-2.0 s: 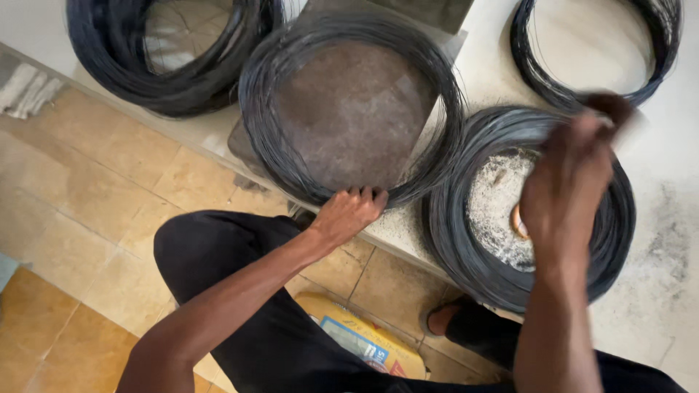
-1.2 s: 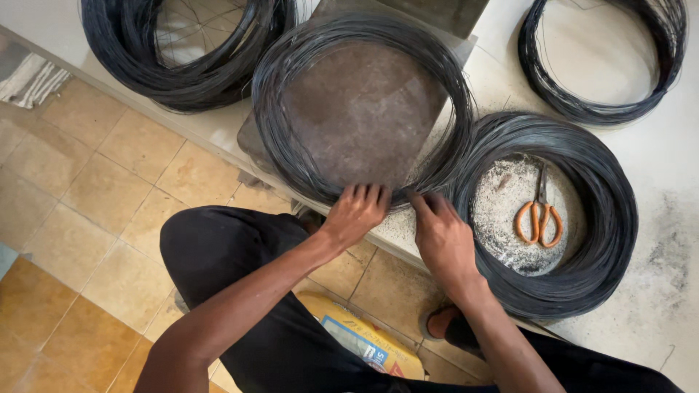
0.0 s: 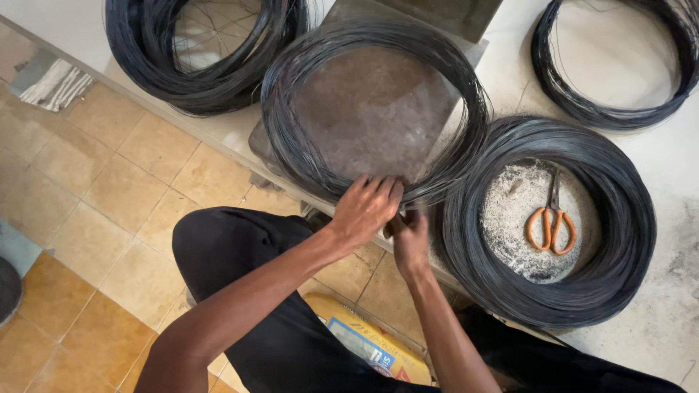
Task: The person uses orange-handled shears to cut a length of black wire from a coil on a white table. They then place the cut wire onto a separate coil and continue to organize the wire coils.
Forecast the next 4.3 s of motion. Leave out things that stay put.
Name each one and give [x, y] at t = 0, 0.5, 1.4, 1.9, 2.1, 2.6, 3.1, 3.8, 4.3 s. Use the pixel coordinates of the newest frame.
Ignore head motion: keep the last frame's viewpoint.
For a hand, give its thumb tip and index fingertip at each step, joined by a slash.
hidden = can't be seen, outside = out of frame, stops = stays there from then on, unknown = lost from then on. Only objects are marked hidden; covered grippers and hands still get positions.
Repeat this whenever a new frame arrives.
left hand: [388, 194]/[397, 184] [390, 210]/[396, 188] [386, 205]/[399, 191] [389, 206]/[404, 195] [392, 210]/[407, 200] [392, 211]/[408, 198] [380, 212]/[400, 190] [390, 208]/[406, 191] [393, 209]/[408, 195]
right hand: [391, 211]/[388, 201] [384, 216]/[378, 220] [393, 229]/[387, 224] [406, 238]/[399, 232] [408, 233]/[402, 227] [414, 237]/[415, 215] [405, 236]/[401, 226] [424, 245]/[417, 237] [460, 201]/[451, 195]

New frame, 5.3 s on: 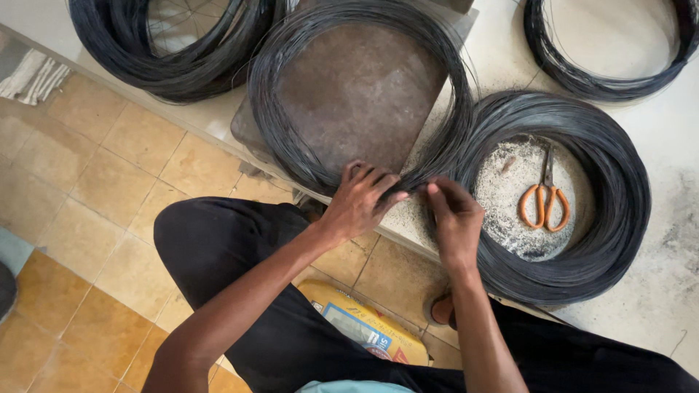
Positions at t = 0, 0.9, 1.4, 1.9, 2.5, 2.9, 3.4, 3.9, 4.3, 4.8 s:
left hand: [404, 198]/[399, 181] [394, 203]/[398, 202] [401, 186]/[396, 189] [408, 192]/[406, 194] [403, 181]/[401, 196] [413, 176]/[410, 193] [401, 163]/[400, 181] [398, 190]/[400, 199] [405, 238]/[409, 236] [412, 211]/[410, 193]
right hand: [428, 188]/[426, 180] [392, 168]/[393, 155] [424, 176]/[412, 166] [451, 216]/[426, 215] [455, 214]/[440, 235] [445, 218]/[440, 239] [451, 224]/[447, 244] [477, 181]/[455, 193] [459, 161]/[440, 170] [404, 248]/[402, 240]

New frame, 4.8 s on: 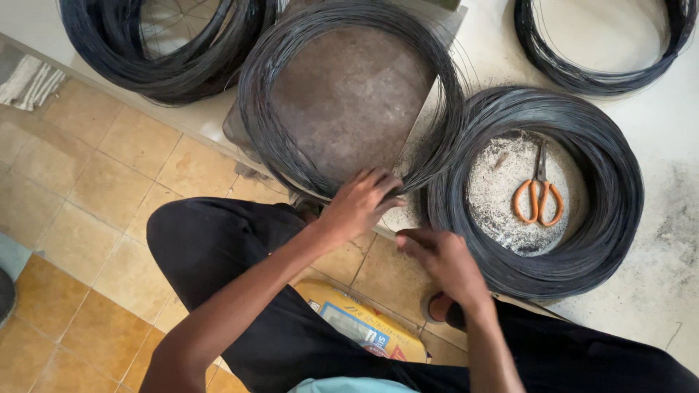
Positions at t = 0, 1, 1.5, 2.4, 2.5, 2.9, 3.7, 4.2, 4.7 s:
left hand: [405, 205]/[403, 188] [404, 192]/[411, 186] [398, 187]/[397, 186] [372, 215]/[387, 211] [383, 209]/[396, 201] [386, 205]/[400, 202] [389, 200]/[405, 203] [415, 194]/[420, 192] [402, 188]/[401, 187]
right hand: [397, 241]/[395, 234] [420, 166]/[420, 163] [444, 203]/[429, 203] [380, 225]/[372, 221] [377, 225]/[370, 225] [412, 209]/[420, 203] [434, 190]/[429, 189] [429, 191]/[423, 178] [411, 216]/[405, 205]

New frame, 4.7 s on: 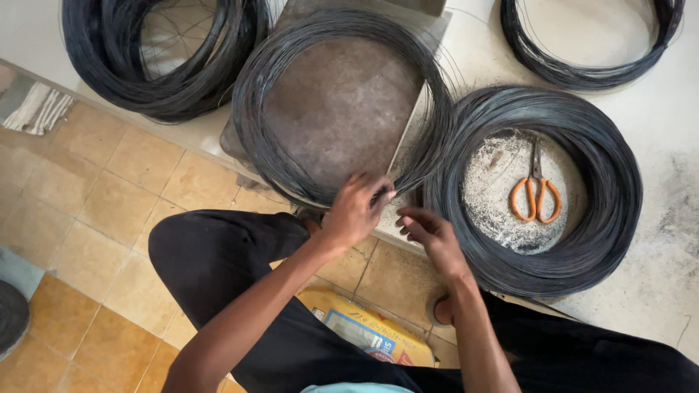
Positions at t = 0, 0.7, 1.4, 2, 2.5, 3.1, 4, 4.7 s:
left hand: [392, 193]/[391, 192] [365, 212]/[382, 198] [381, 212]/[382, 190] [388, 208]/[388, 185] [360, 188]/[367, 169] [385, 183]/[374, 187] [380, 224]/[398, 197] [385, 208]/[394, 200]
right hand: [404, 220]/[398, 210] [384, 211]/[375, 211] [394, 206]/[397, 206] [390, 206]/[389, 203] [395, 200]/[396, 200] [395, 196]/[395, 198] [395, 204]/[398, 197] [588, 201]/[573, 201]

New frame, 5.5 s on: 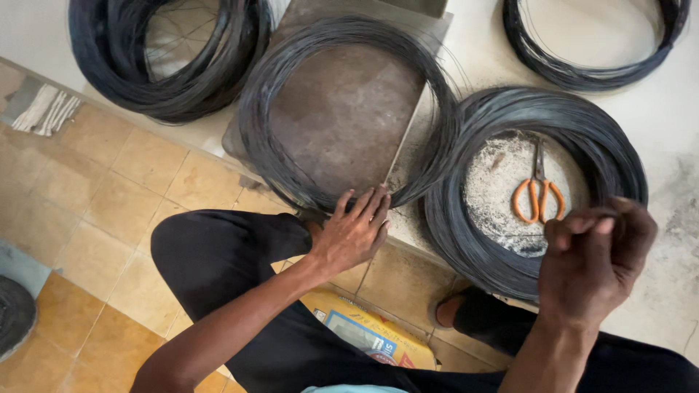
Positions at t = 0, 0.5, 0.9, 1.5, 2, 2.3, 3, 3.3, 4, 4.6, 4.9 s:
loose black wire coil: [349, 116] [334, 120] [334, 120] [360, 124] [367, 132] [380, 145] [355, 132] [357, 131] [358, 130] [360, 140] [366, 148]
left hand: [389, 225]/[390, 195] [445, 141]/[459, 99] outside [301, 81]/[288, 55] [286, 96]/[287, 99] [289, 146]/[282, 145] [293, 187]/[282, 191] [296, 184]/[284, 189] [250, 157]/[243, 168] [265, 166]/[276, 192] [294, 225]/[313, 230]
right hand: [601, 218]/[613, 208] [460, 161]/[450, 140] [400, 112]/[390, 97] [398, 104]/[394, 86] [412, 197]/[413, 208] [446, 186]/[478, 186] [493, 136]/[480, 141] [433, 213]/[404, 202] [469, 221]/[413, 197] [405, 205]/[406, 224] [435, 191]/[450, 187]

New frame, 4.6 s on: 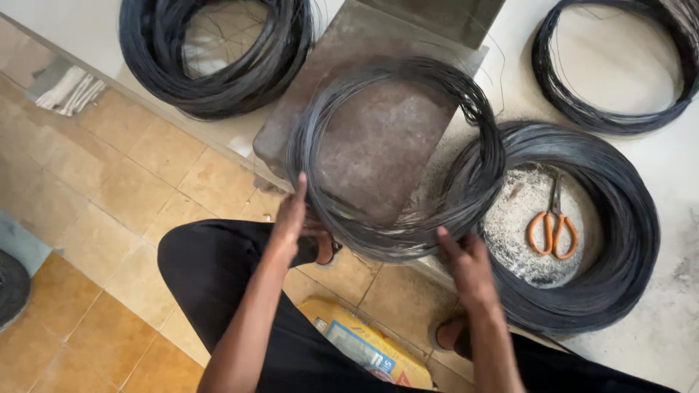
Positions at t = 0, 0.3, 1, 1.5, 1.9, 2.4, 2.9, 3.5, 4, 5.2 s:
loose black wire coil: [395, 157] [398, 165] [394, 123] [395, 124] [395, 124] [395, 124] [394, 124] [394, 124] [393, 125] [394, 130]
left hand: [303, 172]/[305, 197] [323, 232]/[335, 239] [364, 211]/[380, 216] [305, 204]/[306, 215] [327, 225]/[336, 227] [353, 219]/[359, 257] [389, 182]/[388, 162] [402, 233]/[394, 204] [405, 185]/[388, 173] [370, 39]/[385, 7]
right hand: [434, 224]/[433, 243] [462, 213]/[475, 211] [488, 198]/[460, 198] [423, 223]/[423, 212] [377, 298]/[380, 322] [402, 245]/[397, 243] [416, 223]/[418, 222] [437, 229]/[436, 212] [409, 195]/[425, 184] [415, 200]/[430, 191]

